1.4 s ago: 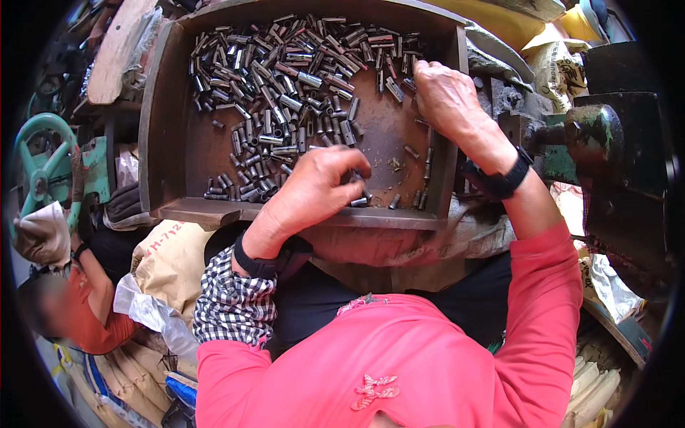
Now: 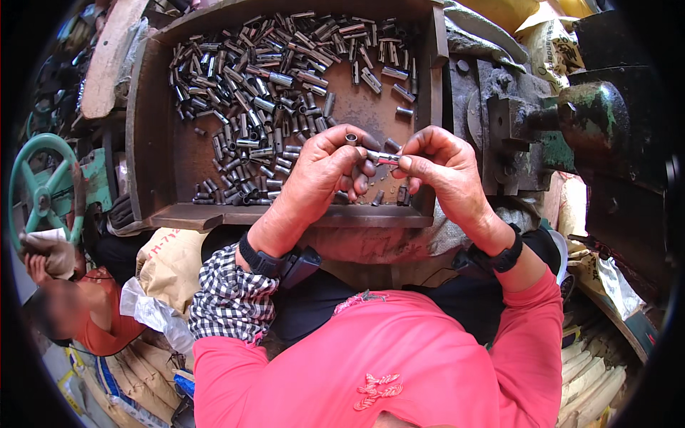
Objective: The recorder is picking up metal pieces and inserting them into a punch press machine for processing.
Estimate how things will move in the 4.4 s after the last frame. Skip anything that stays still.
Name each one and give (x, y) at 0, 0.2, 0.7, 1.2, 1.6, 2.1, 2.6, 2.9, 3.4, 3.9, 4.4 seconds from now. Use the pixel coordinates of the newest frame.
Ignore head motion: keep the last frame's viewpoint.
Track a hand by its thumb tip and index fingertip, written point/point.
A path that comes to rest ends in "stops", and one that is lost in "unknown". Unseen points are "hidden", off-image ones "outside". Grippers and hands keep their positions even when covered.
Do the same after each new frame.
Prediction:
short metal tube: (351, 140) (350, 139) (353, 141) (392, 180) (322, 129) (338, 140) (354, 151) (349, 147) (352, 143) (350, 139) (355, 147)
short metal tube: (386, 159) (387, 158) (387, 157) (358, 141) (334, 128) (350, 138) (365, 149) (360, 145) (363, 140) (363, 136) (367, 142)
left hand: (362, 148)/(371, 144) (363, 146)/(371, 144) (367, 146)/(374, 148) (389, 181)/(400, 158) (338, 139)/(347, 131) (354, 180)/(346, 170) (380, 162)/(378, 157) (376, 159)/(377, 147) (377, 153)/(380, 144) (377, 148)/(381, 141) (381, 153)/(384, 149)
right hand: (406, 163)/(406, 154) (408, 158)/(410, 152) (408, 161)/(412, 152) (402, 166)/(408, 155) (408, 98)/(405, 89) (403, 149)/(414, 137) (414, 146)/(409, 144) (412, 145)/(409, 148) (420, 139)/(414, 148) (421, 138)/(416, 150) (420, 143)/(415, 156)

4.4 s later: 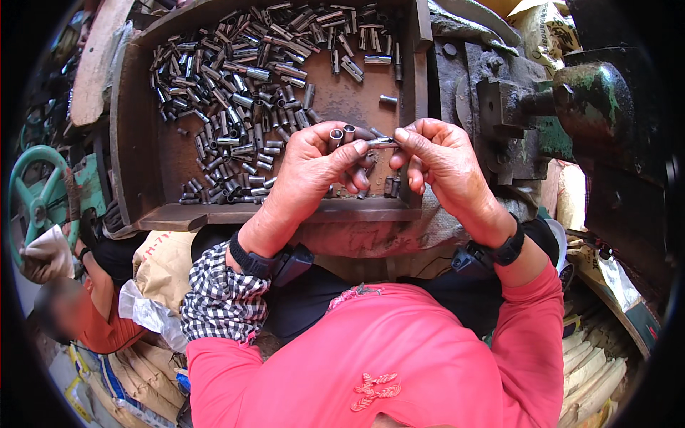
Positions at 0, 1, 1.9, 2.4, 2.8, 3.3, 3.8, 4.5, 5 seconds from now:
short metal tube: (335, 138) (352, 133) (439, 79) (444, 84) (448, 88) (459, 93) (454, 90) (447, 106) hidden
short metal tube: (348, 133) (362, 131) (447, 81) (454, 87) (460, 92) (475, 103) hidden hidden hidden
short metal tube: (382, 142) (392, 141) (468, 93) (474, 99) (472, 103) hidden hidden hidden hidden
left hand: (363, 144)/(367, 139) (379, 142)/(379, 136) (455, 92)/(451, 94) (477, 101)/(469, 96) (470, 104)/(464, 96) (467, 100)/(469, 90) (470, 104)/(464, 97) (441, 105)/(445, 95) (480, 103)/(475, 97)

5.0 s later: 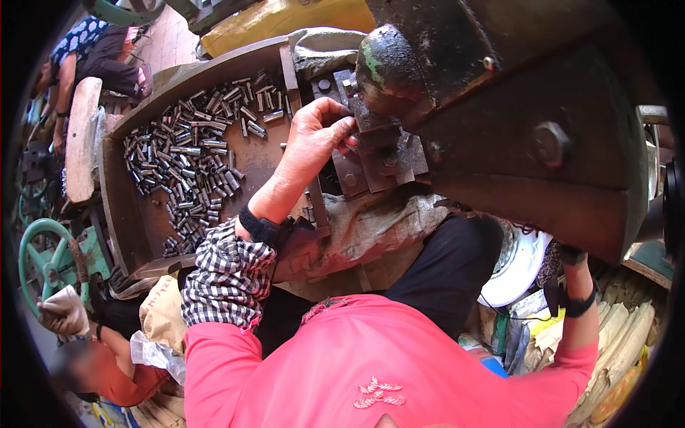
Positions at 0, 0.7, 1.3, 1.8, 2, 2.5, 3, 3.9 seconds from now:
short metal tube: hidden hidden hidden hidden (282, 194) (275, 185) (278, 177) (260, 187)
press handwheel with red plaid cloth: (653, 214) (580, 230) hidden hidden hidden hidden hidden hidden
left hand: (354, 120)/(352, 117) (272, 205)/(269, 195) (259, 227)/(256, 216) (267, 217)/(265, 209) (267, 204)/(266, 196) (257, 187)/(267, 179) (252, 184)/(263, 175) (259, 202)/(258, 176)
right hand: (570, 170)/(586, 148) (462, 295)/(468, 276) (296, 202)/(288, 195) (283, 202)/(273, 186) (284, 189)/(282, 180) (283, 177)/(288, 176) (286, 168)/(292, 169) (264, 182)/(276, 182)

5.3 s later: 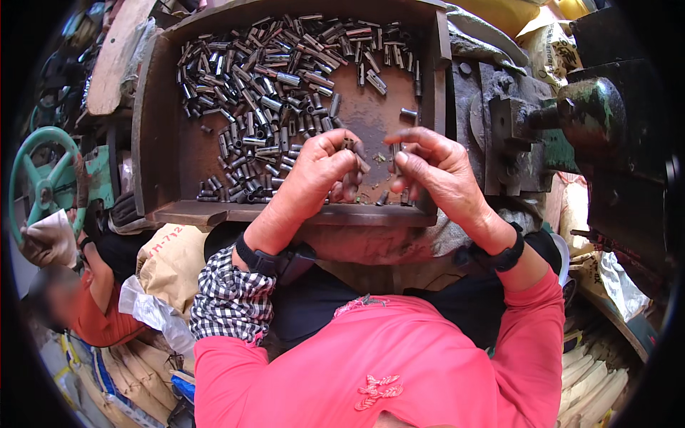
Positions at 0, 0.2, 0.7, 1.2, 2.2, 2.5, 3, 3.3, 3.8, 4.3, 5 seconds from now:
short metal tube: (349, 144) (352, 141) (357, 141) (357, 142) (358, 145) (362, 147) (396, 163) hidden hidden hidden (370, 126)
short metal tube: (396, 157) (394, 159) (389, 154) (392, 149) (394, 149) (395, 152) hidden hidden hidden hidden (383, 125)
left hand: (356, 161)/(364, 157) (357, 153)/(367, 150) (369, 149)/(378, 146) (371, 143)/(380, 145) (374, 143)/(382, 145) (377, 148)/(387, 148) (394, 170)/(403, 138) (383, 159)/(389, 135) (385, 148)/(393, 130) (374, 156)/(375, 152) (390, 136)/(394, 130)
right hand: (395, 167)/(391, 144) (405, 150)/(397, 143) (408, 145)/(405, 150) (411, 147)/(414, 154) (413, 145)/(415, 151) (414, 147)/(416, 152) (409, 153)/(412, 164) (409, 158)/(414, 163) (416, 166)/(419, 158) (430, 156)/(438, 149) (437, 147)/(433, 141)

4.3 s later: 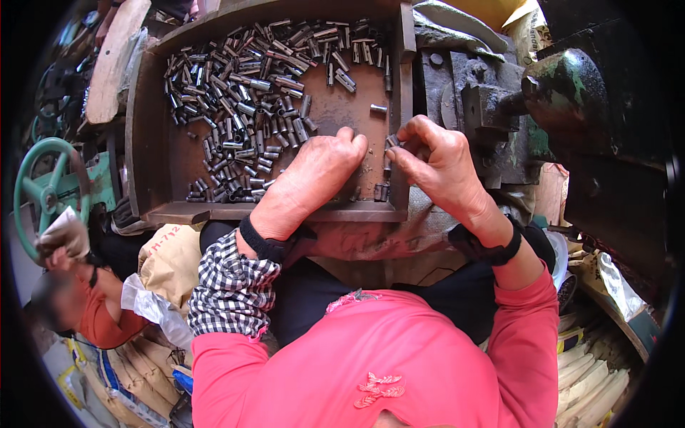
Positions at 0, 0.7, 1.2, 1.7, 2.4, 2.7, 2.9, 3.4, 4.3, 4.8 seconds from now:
short metal tube: hidden (335, 125) (334, 125) (341, 137) (327, 143) (328, 139) (325, 147) (311, 140) (319, 141) hidden
short metal tube: hidden (347, 123) (346, 122) (355, 133) (338, 140) (340, 140) (337, 146) (324, 135) hidden hidden
short metal tube: (393, 142) (384, 139) (383, 141) (380, 146) (370, 152) (370, 155) (372, 156) (359, 144) (356, 148) (372, 146)
left hand: (348, 154)/(348, 149) (354, 134)/(360, 128) (355, 131)/(359, 131) (361, 137)/(366, 145) (362, 155)/(357, 150) (353, 149)/(355, 146) (355, 150)/(354, 148) (343, 139)/(343, 136) (345, 142)/(348, 139) (362, 147)/(365, 143)
right hand: (397, 151)/(405, 144) (401, 141)/(398, 136) (403, 137)/(401, 134) (398, 142)/(401, 138) (389, 150)/(390, 144) (391, 151)/(391, 144) (391, 148)/(392, 145) (376, 150)/(383, 158) (378, 149)/(389, 139) (644, 298)/(655, 289)

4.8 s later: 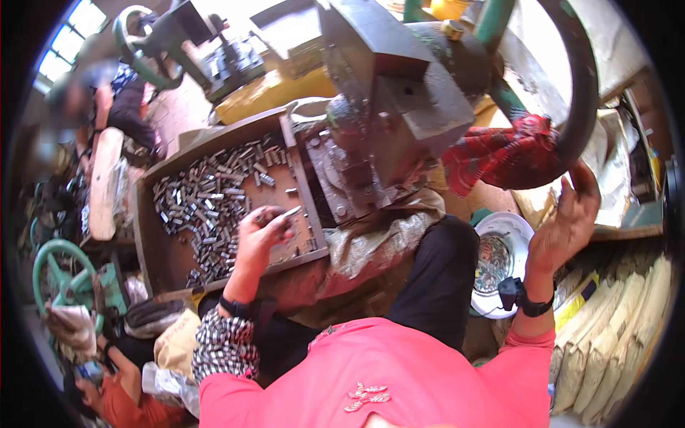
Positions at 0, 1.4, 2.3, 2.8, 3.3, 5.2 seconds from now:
short metal tube: hidden hidden (326, 167) (342, 166) (334, 168) hidden
short metal tube: (290, 213) (342, 165) (336, 168) hidden hidden hidden
press handwheel with red plaid cloth: (524, 96) (565, 120) (581, 121) (596, 121) (586, 119) (516, 156)
left hand: (283, 215)/(286, 213) (342, 165)/(341, 162) (328, 171)/(332, 164) (337, 167)/(340, 161) (329, 173)/(326, 169) (250, 244)/(247, 233)
right hand: (560, 185)/(574, 168) (581, 112)/(589, 72) (613, 125)/(601, 91) (615, 173)/(616, 146) (564, 171)/(564, 150) (530, 195)/(538, 170)

